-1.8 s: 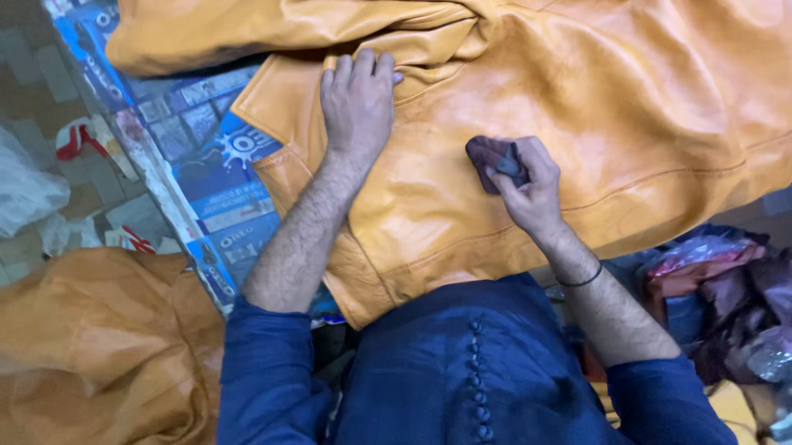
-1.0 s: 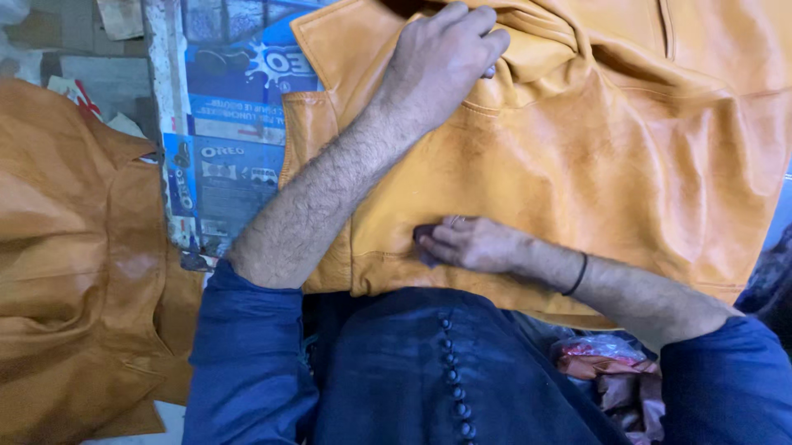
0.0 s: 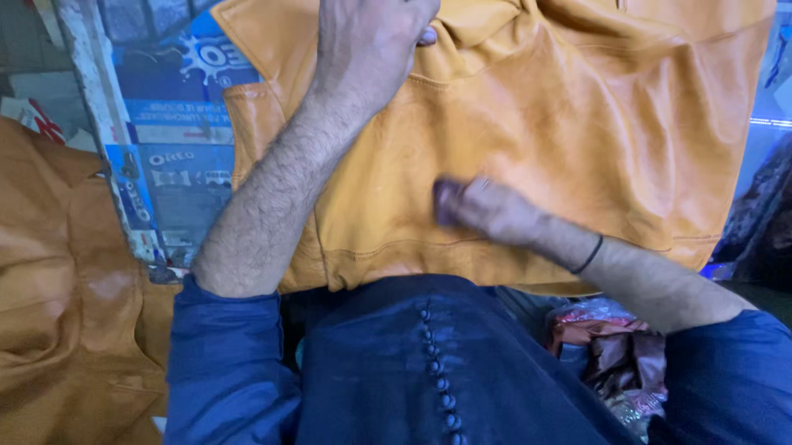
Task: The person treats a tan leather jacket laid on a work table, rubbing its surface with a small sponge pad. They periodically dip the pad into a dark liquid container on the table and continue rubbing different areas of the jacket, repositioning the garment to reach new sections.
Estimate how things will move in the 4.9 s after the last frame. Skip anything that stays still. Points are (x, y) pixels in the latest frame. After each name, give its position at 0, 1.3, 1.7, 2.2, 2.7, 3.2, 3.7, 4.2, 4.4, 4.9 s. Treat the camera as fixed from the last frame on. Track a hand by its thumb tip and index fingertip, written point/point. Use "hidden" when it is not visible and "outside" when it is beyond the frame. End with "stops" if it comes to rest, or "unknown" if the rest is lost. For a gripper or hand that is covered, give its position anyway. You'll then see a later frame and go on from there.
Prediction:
dark sponge pad: (449, 203) (410, 206) (488, 173) (553, 155) (538, 154) (535, 165) (661, 144) (765, 66) (764, 81) (673, 76)
tan leather jacket: (569, 93) (569, 93) (569, 93) (544, 95) (540, 96) (539, 101) (541, 97) (542, 87) (533, 84) (536, 104)
right hand: (458, 204)/(448, 199) (432, 215)/(404, 204) (493, 181)/(490, 168) (570, 157)/(577, 135) (550, 153)/(559, 135) (551, 163)/(552, 143) (688, 143)/(695, 117) outside outside (704, 73)/(706, 39)

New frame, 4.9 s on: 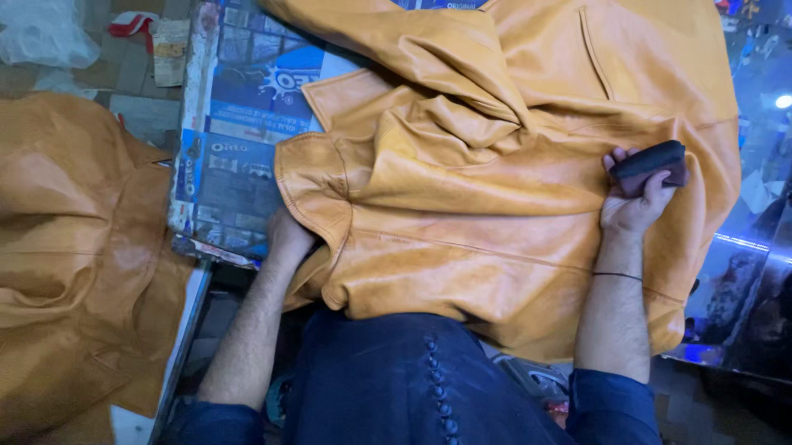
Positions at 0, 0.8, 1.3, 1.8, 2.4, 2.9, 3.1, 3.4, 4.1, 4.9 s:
dark sponge pad: (648, 168) (517, 165) (556, 140) (567, 168) (514, 180) (502, 203) (452, 196) (482, 182) (447, 176) (438, 148)
tan leather jacket: (532, 173) (534, 177) (543, 171) (540, 161) (552, 171) (551, 188) (542, 179) stops
left hand: (322, 208)/(310, 195) (413, 143)/(398, 119) (372, 110)/(380, 80) (442, 207)/(436, 158) (457, 245)/(462, 221) (421, 119)/(441, 100) (425, 191)/(428, 148) (424, 190)/(426, 140) (424, 119)/(449, 93) (408, 120)/(439, 93)
right hand: (672, 166)/(674, 144) (545, 166)/(526, 150) (564, 138)/(558, 115) (584, 178)/(591, 151) (531, 185)/(526, 164) (513, 199)/(518, 180) (469, 194)/(470, 171) (487, 181)/(488, 157) (442, 171)/(454, 163) (438, 142)/(449, 140)

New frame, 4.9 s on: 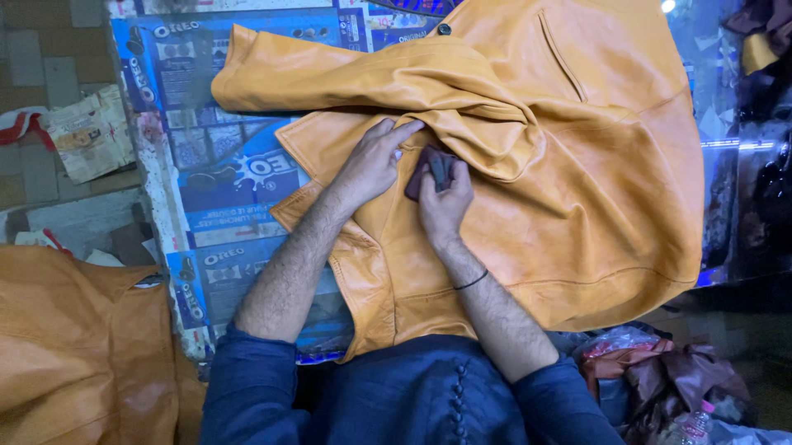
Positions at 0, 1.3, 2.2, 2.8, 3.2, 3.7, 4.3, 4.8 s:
dark sponge pad: (431, 173) (456, 171) (455, 203) (400, 206) (409, 171) (423, 172) (459, 235) (388, 251)
left hand: (392, 156)/(416, 122) (471, 111)/(469, 134) (409, 163)/(394, 116) (374, 169)/(394, 152) (375, 164)/(394, 144) (378, 173)/(391, 148) (380, 198)/(383, 174) (382, 189)/(387, 168)
right hand: (429, 168)/(439, 162) (457, 173)/(469, 163) (453, 197)/(461, 186) (410, 206)/(404, 184) (412, 192)/(412, 168) (423, 186)/(431, 165) (457, 236)/(460, 216) (407, 241)/(386, 226)

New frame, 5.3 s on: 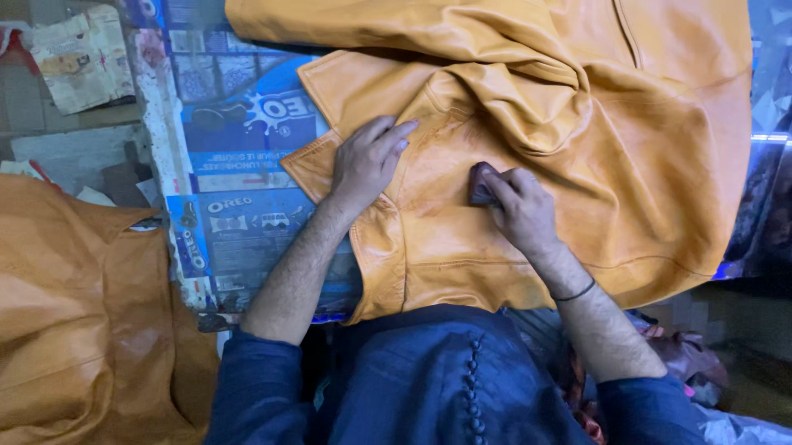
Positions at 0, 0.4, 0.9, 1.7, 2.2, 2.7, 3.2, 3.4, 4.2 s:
dark sponge pad: (485, 184) (455, 222) (425, 242) (432, 210) (419, 254) (416, 218) (474, 232) (485, 223) (437, 261)
left hand: (405, 146)/(415, 121) (466, 138)/(472, 101) (468, 127)/(469, 117) (465, 130)/(467, 114) (397, 219)/(413, 185) (380, 229)/(361, 197) (436, 319)/(448, 307) (446, 322)/(450, 301) (445, 320)/(442, 310)
right hand: (488, 209)/(476, 182) (470, 248)/(456, 223) (446, 225)/(429, 214) (454, 212)/(440, 196) (439, 257)/(417, 241) (428, 241)/(408, 229) (479, 249)/(473, 227) (484, 246)/(470, 225) (460, 266)/(439, 251)

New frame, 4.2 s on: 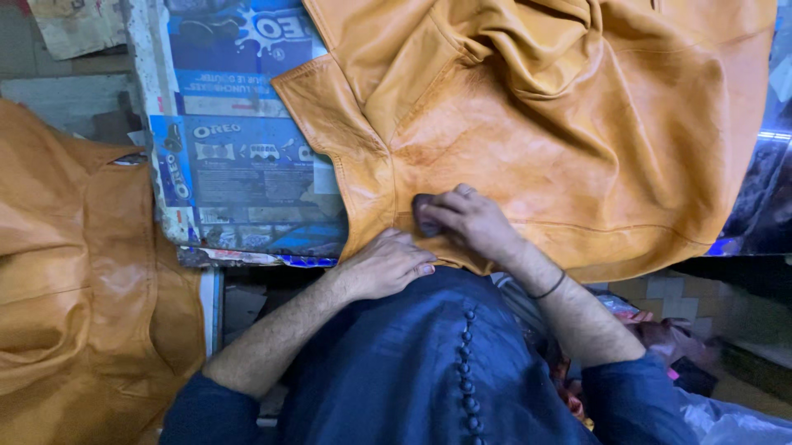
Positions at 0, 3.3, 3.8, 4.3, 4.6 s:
dark sponge pad: (428, 214) (714, 107) (713, 107) (721, 104) (643, 182)
tan leather jacket: (600, 99) (600, 99) (575, 102) (552, 104) (508, 128)
right hand: (451, 221)/(430, 203) (733, 100)/(738, 89) (732, 99)/(734, 93) (740, 90)/(744, 81) (665, 178)/(663, 167)

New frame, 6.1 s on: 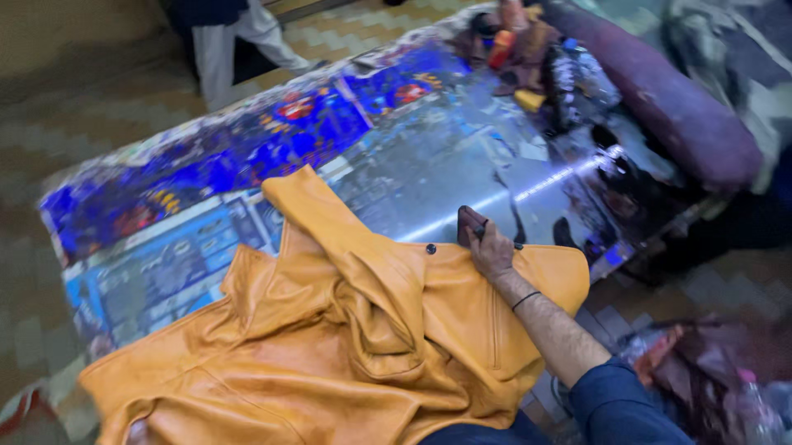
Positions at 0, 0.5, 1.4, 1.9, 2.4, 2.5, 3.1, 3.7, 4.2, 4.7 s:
dark sponge pad: (471, 226) (509, 258) (517, 262) (520, 257) (534, 363) (546, 351) (457, 281) (392, 220) (422, 189) (510, 188)
tan leather jacket: (340, 352) (303, 264) (329, 248) (328, 253) (315, 266) (288, 286) (282, 297) (284, 318) (298, 294) (328, 289)
left hand: (129, 388)/(115, 395) (184, 102)/(175, 105) unknown
right hand: (466, 226)/(484, 218) (502, 257)/(523, 250) (515, 259)/(531, 264) (519, 253)/(535, 256) (541, 359)/(551, 352) (550, 346)/(547, 337) (469, 272)/(455, 267) (394, 215)/(384, 208) (422, 181)/(421, 179) (513, 176)/(513, 170)

